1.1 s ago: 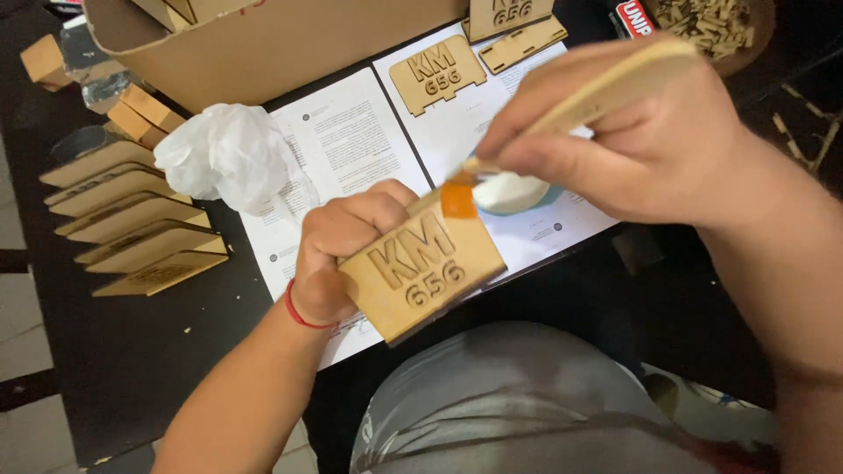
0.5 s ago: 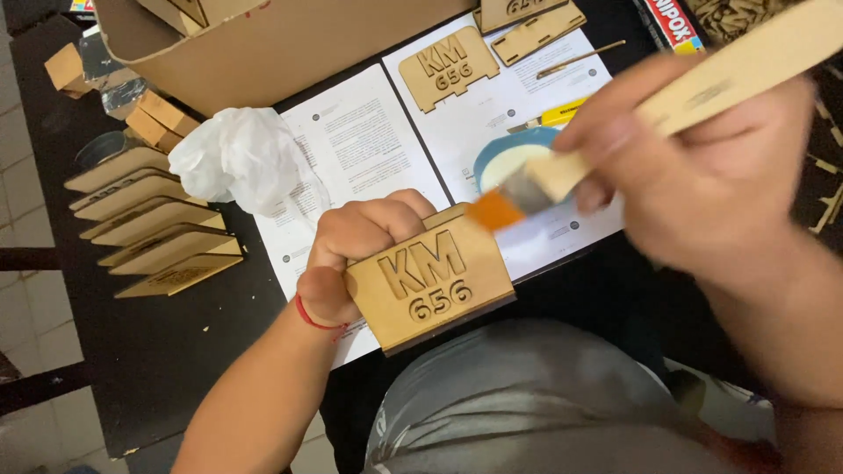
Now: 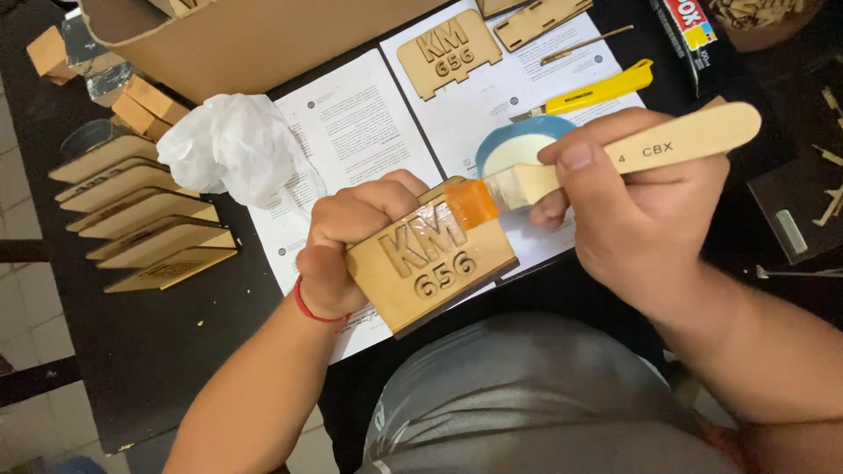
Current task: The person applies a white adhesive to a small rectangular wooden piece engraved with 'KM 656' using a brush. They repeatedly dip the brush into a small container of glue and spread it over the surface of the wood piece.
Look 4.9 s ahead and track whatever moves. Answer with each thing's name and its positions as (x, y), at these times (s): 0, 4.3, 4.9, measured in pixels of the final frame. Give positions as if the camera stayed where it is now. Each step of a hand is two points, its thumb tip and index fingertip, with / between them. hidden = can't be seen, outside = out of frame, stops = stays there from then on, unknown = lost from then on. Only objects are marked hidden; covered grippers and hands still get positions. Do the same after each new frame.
wooden holder engraved KM 656: (432, 259) (355, 127) (371, 127)
flat paintbrush with orange bristles: (599, 161) hidden (485, 261)
left hand: (305, 255)/(383, 272) (390, 173)/(389, 169) (397, 179)/(383, 169)

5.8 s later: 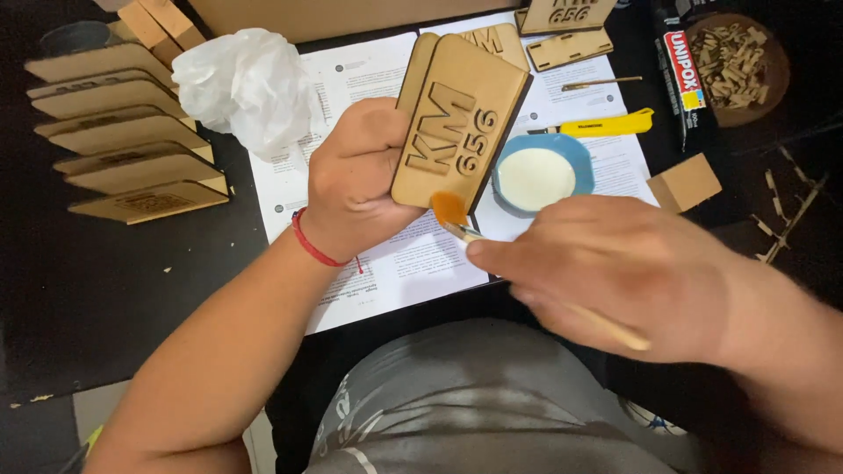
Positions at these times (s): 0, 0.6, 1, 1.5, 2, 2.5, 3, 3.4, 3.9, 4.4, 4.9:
wooden holder engraved KM 656: (456, 126) (459, 123) (456, 121) (455, 116) (454, 120) (463, 135) (467, 143) (470, 147) (472, 151) stops
flat paintbrush with orange bristles: (540, 279) (612, 166) (641, 136) (591, 216) (630, 149) (638, 183) (659, 165) (658, 177) (658, 201) (657, 207) (699, 183)
left hand: (456, 171)/(453, 158) (456, 166)/(443, 169) (460, 171)/(461, 157) (456, 165)/(448, 153) (458, 165)/(453, 151) (457, 172)/(445, 168) (460, 180)/(446, 183) (466, 185)/(439, 195) (465, 186)/(432, 200) (464, 186)/(433, 202) (464, 188)/(439, 201)
right hand: (530, 283)/(499, 259) (592, 164)/(557, 138) (625, 123)/(590, 127) (562, 198)/(552, 175) (602, 137)/(579, 129) (616, 167)/(591, 151) (621, 170)/(611, 143) (612, 175)/(603, 144) (593, 181)/(604, 163) (594, 194)/(599, 167) (644, 169)/(635, 154)

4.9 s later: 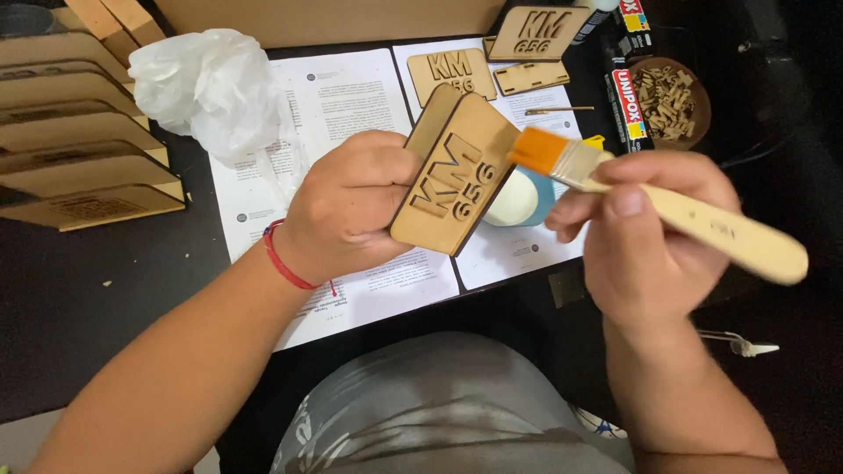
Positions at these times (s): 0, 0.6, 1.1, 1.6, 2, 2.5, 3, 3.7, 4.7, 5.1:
wooden holder engraved KM 656: (456, 171) (458, 172) (463, 182) (461, 187) (463, 188) (465, 189) (464, 189) (464, 185) (461, 187) (466, 205)
flat paintbrush with orange bristles: (656, 205) (604, 230) (665, 153) (613, 109) (627, 124) (639, 126) (646, 122) (580, 285) (629, 244) (529, 332)
left hand: (445, 204)/(419, 216) (446, 204)/(416, 218) (451, 213)/(420, 224) (449, 215)/(419, 228) (454, 221)/(423, 228) (453, 218)/(428, 225) (452, 219)/(424, 228) (453, 213)/(428, 225) (452, 213)/(430, 221) (452, 220)/(417, 233)
right hand: (610, 191)/(600, 178) (566, 227)/(540, 212) (665, 158)/(604, 161) (612, 100)/(561, 134) (606, 127)/(561, 155) (632, 137)/(575, 157) (621, 138)/(572, 155) (538, 291)/(534, 242) (599, 229)/(583, 197) (501, 326)/(468, 309)

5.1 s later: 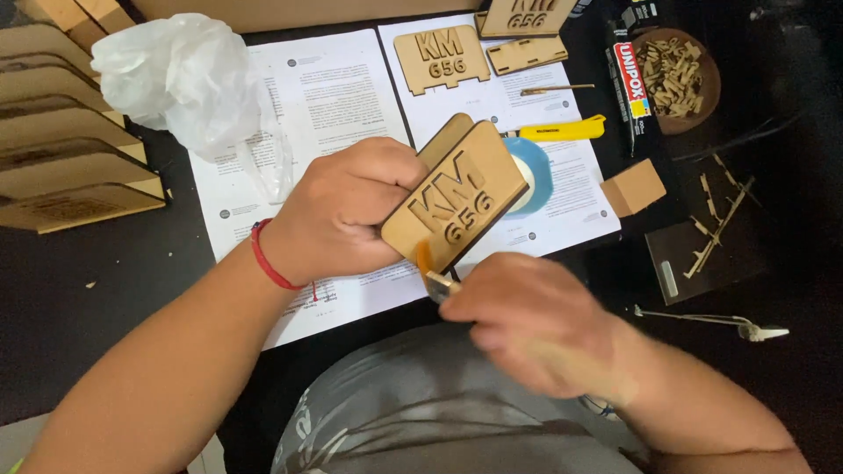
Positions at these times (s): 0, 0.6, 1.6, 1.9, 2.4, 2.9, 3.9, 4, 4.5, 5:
wooden holder engraved KM 656: (453, 195) (447, 208) (447, 217) (446, 219) (446, 229) (443, 230) (443, 222) stops
flat paintbrush with orange bristles: (520, 329) (498, 315) (599, 218) (617, 214) (515, 103) (531, 126) (567, 220) (589, 210) (649, 205) (603, 244)
left hand: (439, 211)/(402, 226) (433, 221)/(410, 234) (440, 221)/(411, 237) (442, 224)/(411, 237) (438, 225)/(408, 240) (439, 222)/(391, 238) (438, 223)/(421, 237) (439, 222)/(415, 239) stops
right hand: (491, 324)/(457, 305) (482, 307)/(455, 287) (552, 225)/(540, 210) (563, 221)/(551, 207) (483, 104)/(491, 166) (493, 169)/(495, 178) (501, 237)/(504, 195) (517, 228)/(526, 186) (595, 209)/(595, 176) (572, 240)/(563, 215)

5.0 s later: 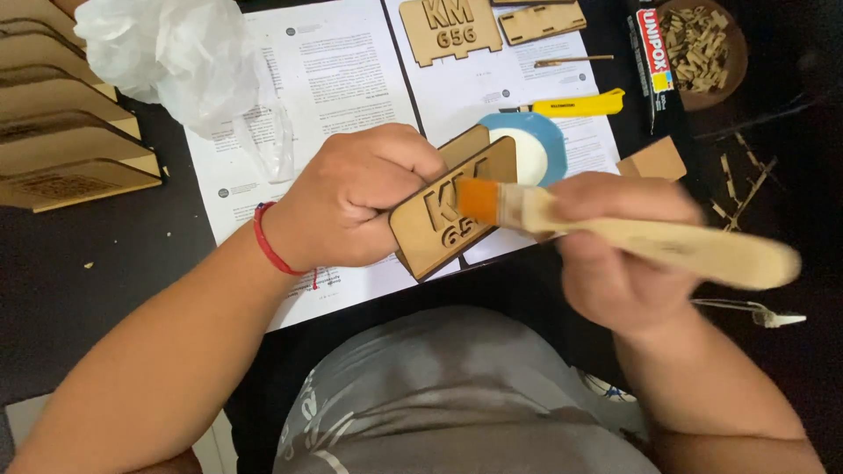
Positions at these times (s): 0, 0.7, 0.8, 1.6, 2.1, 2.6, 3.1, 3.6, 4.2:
wooden holder engraved KM 656: (454, 205) (453, 206) (452, 203) (453, 221) (450, 225) (447, 215) (449, 200) (448, 196) (446, 188)
flat paintbrush with orange bristles: (626, 232) (602, 272) (640, 267) (499, 87) (489, 100) (569, 100) (622, 164) (618, 295) (538, 308)
left hand: (450, 209)/(418, 223) (444, 201)/(407, 225) (443, 199)/(411, 223) (439, 205)/(405, 229) (442, 207)/(399, 228) (444, 206)/(419, 228) (436, 192)/(411, 218) (434, 189)/(411, 216) (432, 181)/(411, 209)
right hand: (592, 228)/(582, 201) (535, 280)/(529, 246) (571, 275)/(561, 239) (489, 61)/(473, 104) (452, 115)/(465, 163) (548, 85)/(525, 118) (593, 179)/(557, 161) (544, 296)/(554, 246) (474, 308)/(485, 293)

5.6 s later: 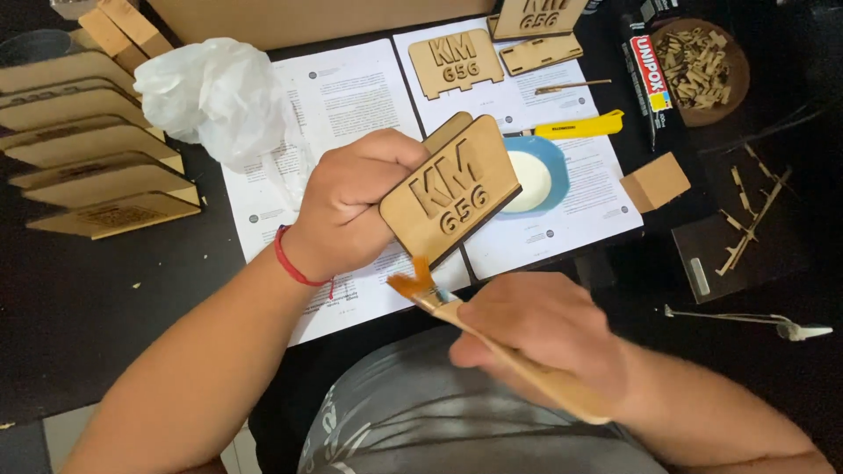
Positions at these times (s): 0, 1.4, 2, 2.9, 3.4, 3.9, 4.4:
wooden holder engraved KM 656: (450, 190) (451, 206) (453, 201) (453, 209) stops
flat paintbrush with orange bristles: (498, 345) (618, 154) (632, 167) (624, 166) (620, 162) (665, 179) (664, 262)
left hand: (425, 186)/(428, 208) (432, 199)/(431, 219) (437, 199)/(423, 220) (437, 201)/(421, 226) stops
right hand: (471, 355)/(469, 332) (625, 140)/(580, 160) (650, 157)/(598, 169) (634, 161)/(582, 174) (622, 160)/(572, 169) (657, 186)/(616, 175) (641, 274)/(630, 224)

